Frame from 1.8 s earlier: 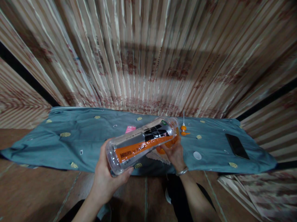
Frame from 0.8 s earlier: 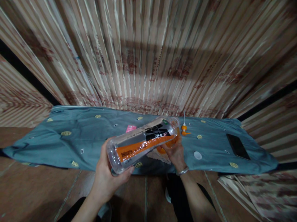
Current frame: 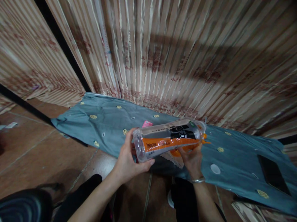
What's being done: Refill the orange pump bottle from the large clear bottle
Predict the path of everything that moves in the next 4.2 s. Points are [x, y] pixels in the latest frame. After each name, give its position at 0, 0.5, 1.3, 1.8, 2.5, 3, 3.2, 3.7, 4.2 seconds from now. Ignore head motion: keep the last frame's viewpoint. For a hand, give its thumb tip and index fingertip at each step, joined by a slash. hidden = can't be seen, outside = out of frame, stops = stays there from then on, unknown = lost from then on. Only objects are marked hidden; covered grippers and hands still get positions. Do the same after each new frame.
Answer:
left hand: [153, 158]/[139, 130] [153, 159]/[140, 131] [154, 161]/[141, 131] [155, 161]/[142, 131] [153, 158]/[139, 130] [152, 156]/[138, 130] [151, 155]/[138, 130] [149, 154]/[137, 130] [148, 154]/[138, 130]

